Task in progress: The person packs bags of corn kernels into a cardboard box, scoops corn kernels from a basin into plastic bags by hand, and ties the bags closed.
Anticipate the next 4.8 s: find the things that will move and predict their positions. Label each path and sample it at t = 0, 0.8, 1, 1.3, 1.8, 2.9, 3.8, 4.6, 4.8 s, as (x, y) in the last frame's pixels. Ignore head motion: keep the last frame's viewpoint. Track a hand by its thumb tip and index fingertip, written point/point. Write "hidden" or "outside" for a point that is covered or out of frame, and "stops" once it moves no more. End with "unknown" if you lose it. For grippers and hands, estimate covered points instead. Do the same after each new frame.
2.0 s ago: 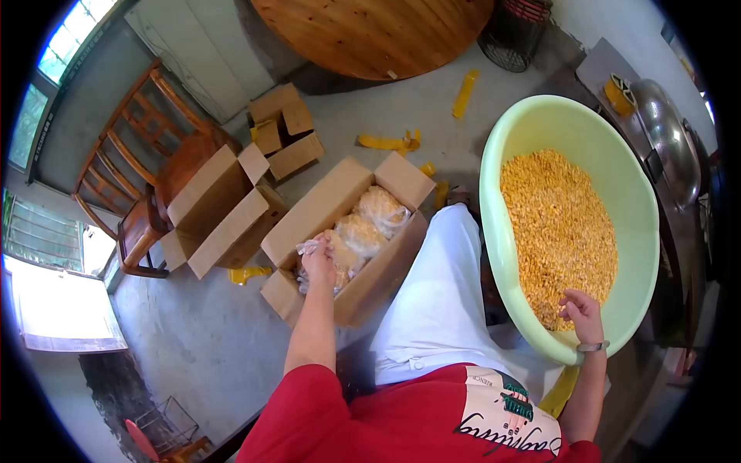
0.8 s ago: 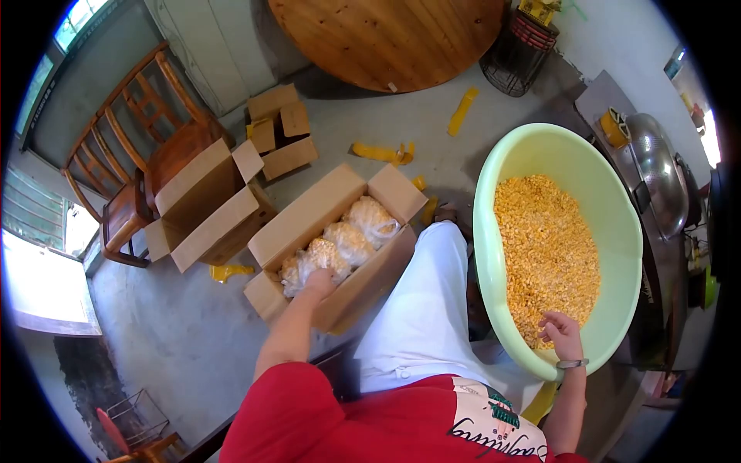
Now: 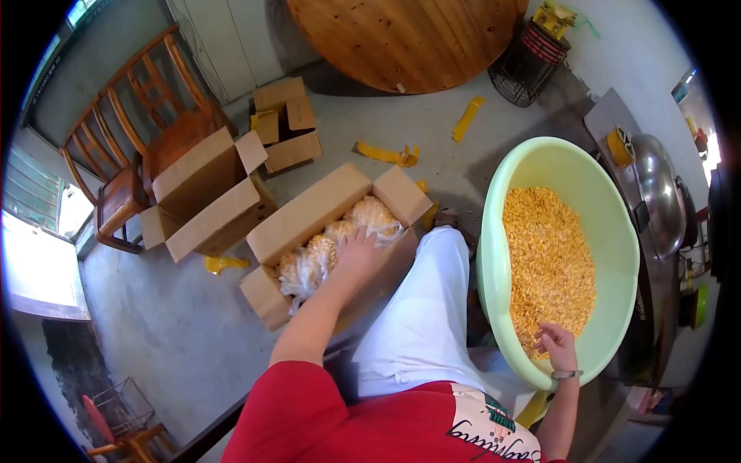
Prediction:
long open cardboard box: (333, 248) (334, 245) (334, 247) (335, 247) (335, 247) (335, 247) (335, 247) (331, 236) (332, 230)
left hand: (378, 251)/(372, 234) (399, 243)/(391, 241) (399, 239)/(391, 243) (362, 264)/(353, 251) (317, 283)/(307, 272) (398, 237)/(393, 242) (368, 307)/(363, 314) (322, 274)/(325, 272) (317, 269)/(319, 267)

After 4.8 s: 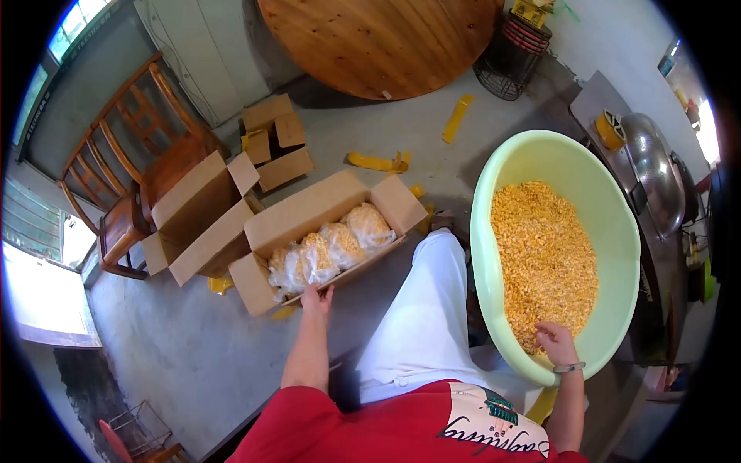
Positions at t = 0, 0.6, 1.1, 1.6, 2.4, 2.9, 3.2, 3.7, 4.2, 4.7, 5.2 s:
clear plastic bag: hidden hidden hidden hidden hidden hidden hidden (526, 399) (541, 403) (626, 375) (543, 317)
left hand: (317, 282)/(318, 280) (322, 272)/(334, 272) (332, 276)/(340, 272) (526, 315)/(537, 303) (542, 347)/(544, 332) (542, 343)/(545, 332) (542, 343)/(545, 332) (543, 343)/(546, 334) (546, 349)/(547, 339) (587, 373)/(597, 332) (546, 296)/(551, 293)
right hand: (540, 335)/(538, 327) (536, 339)/(535, 329) (534, 343)/(532, 333) (533, 340)/(535, 325) (558, 405)/(557, 401) (510, 402)/(513, 393) (505, 391)/(510, 383) (519, 409)/(517, 408) (554, 415)/(554, 413) (627, 373)/(627, 369) (553, 302)/(561, 285)

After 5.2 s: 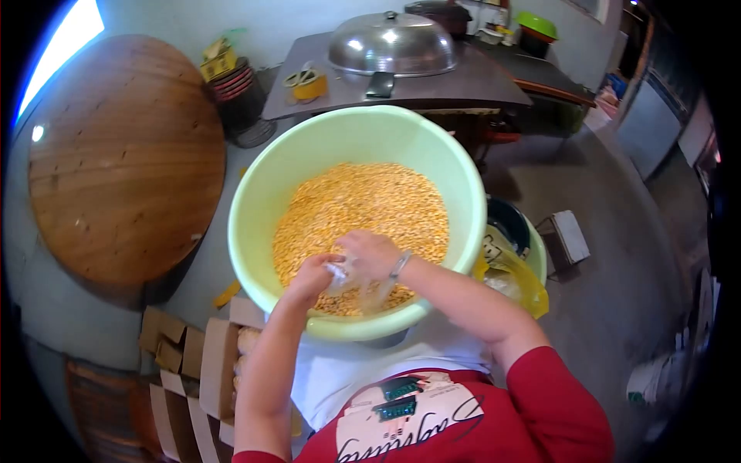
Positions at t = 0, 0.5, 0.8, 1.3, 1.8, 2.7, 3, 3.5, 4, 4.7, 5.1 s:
clear plastic bag: (359, 281) (354, 273) (352, 269) (367, 272) (374, 269) (365, 262) (369, 266) (362, 274) (361, 267) (373, 270) (375, 270)
left hand: (340, 269)/(346, 261) (319, 271)/(322, 267) (258, 235)/(259, 216) (330, 270)/(328, 267) (344, 266)/(338, 260) (346, 275)/(342, 269) (343, 263)/(339, 260) (339, 259)/(330, 264) (333, 261)/(328, 268) (349, 265)/(342, 270) (347, 265)/(342, 271)
right hand: (351, 266)/(341, 250) (370, 241)/(366, 240) (378, 241)/(379, 241) (378, 240)/(373, 233) (379, 287)/(381, 282) (351, 285)/(341, 275) (362, 284)/(342, 269) (352, 266)/(340, 256) (372, 275)/(371, 272) (376, 236)/(385, 231) (383, 216)/(387, 223)

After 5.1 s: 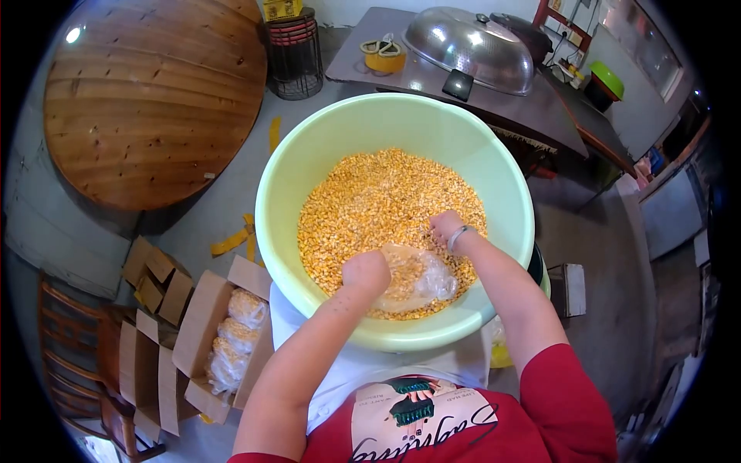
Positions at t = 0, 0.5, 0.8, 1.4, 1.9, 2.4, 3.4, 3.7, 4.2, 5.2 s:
left hand: (386, 266)/(376, 269) (376, 268)/(372, 263) (377, 270)/(375, 267) (381, 276)/(377, 275) (379, 278)/(379, 280) (378, 275)/(377, 276) (373, 280)/(372, 277) (378, 280)/(377, 280) (377, 281)/(378, 281) (374, 272)/(371, 269)
right hand: (429, 221)/(430, 230) (395, 257)/(395, 264) (413, 253)/(411, 257) (387, 215)/(386, 202) (357, 231)/(369, 227) (404, 208)/(405, 219) (413, 308)/(403, 309) (400, 231)/(390, 227) (359, 238)/(369, 234) (389, 234)/(400, 249)

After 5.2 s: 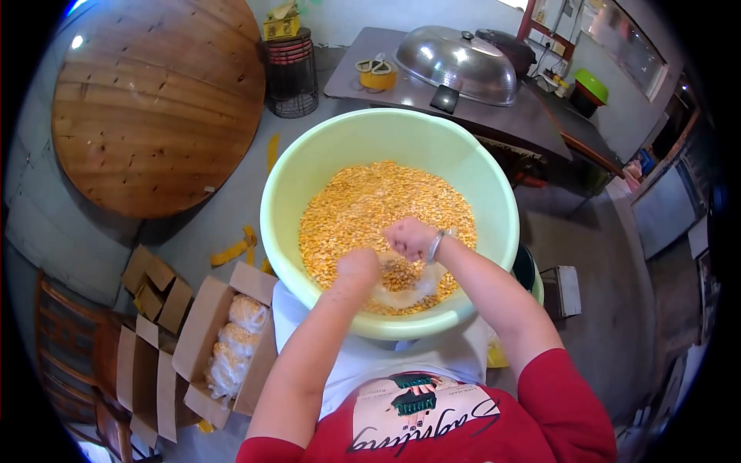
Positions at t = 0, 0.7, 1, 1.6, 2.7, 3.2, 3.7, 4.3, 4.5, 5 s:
left hand: (371, 268)/(368, 266) (367, 288)/(362, 272) (366, 285)/(365, 276) (365, 282)/(368, 273) (369, 277)/(368, 279) (371, 275)/(366, 275) (379, 291)/(375, 279) (371, 276)/(380, 255) (374, 274)/(389, 247) (372, 282)/(374, 285)
right hand: (383, 231)/(394, 244) (376, 269)/(380, 273) (397, 280)/(385, 267) (392, 262)/(381, 256) (371, 218)/(380, 230) (388, 266)/(394, 267) (406, 268)/(408, 268) (418, 247)/(407, 237) (399, 233)/(391, 236) (335, 252)/(335, 240)

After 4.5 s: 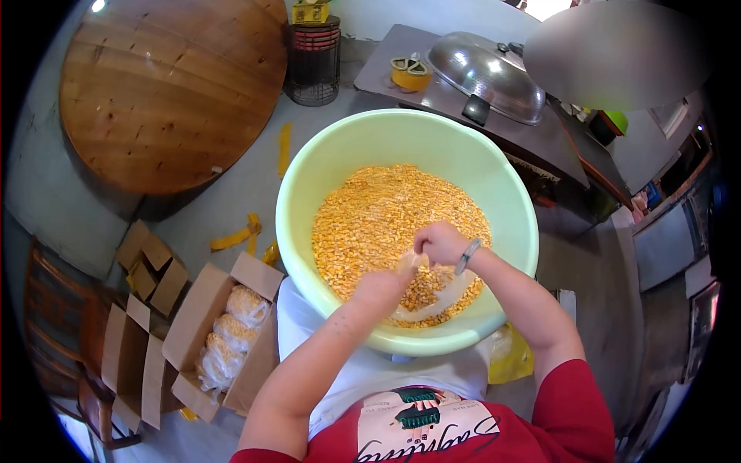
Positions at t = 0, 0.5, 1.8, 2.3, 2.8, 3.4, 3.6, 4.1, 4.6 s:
left hand: (394, 286)/(413, 260) (389, 294)/(391, 296) (387, 297)/(391, 289) (388, 299)/(390, 292) (388, 298)/(385, 299) (389, 297)/(389, 300) (390, 297)/(390, 298) (385, 292)/(384, 293) (380, 298)/(382, 292)
right hand: (424, 246)/(415, 248) (351, 256)/(352, 243) (408, 274)/(417, 283) (441, 289)/(432, 279) (374, 249)/(365, 238) (351, 255)/(358, 248) (357, 250)/(366, 250) (383, 230)/(392, 237) (392, 280)/(398, 285)

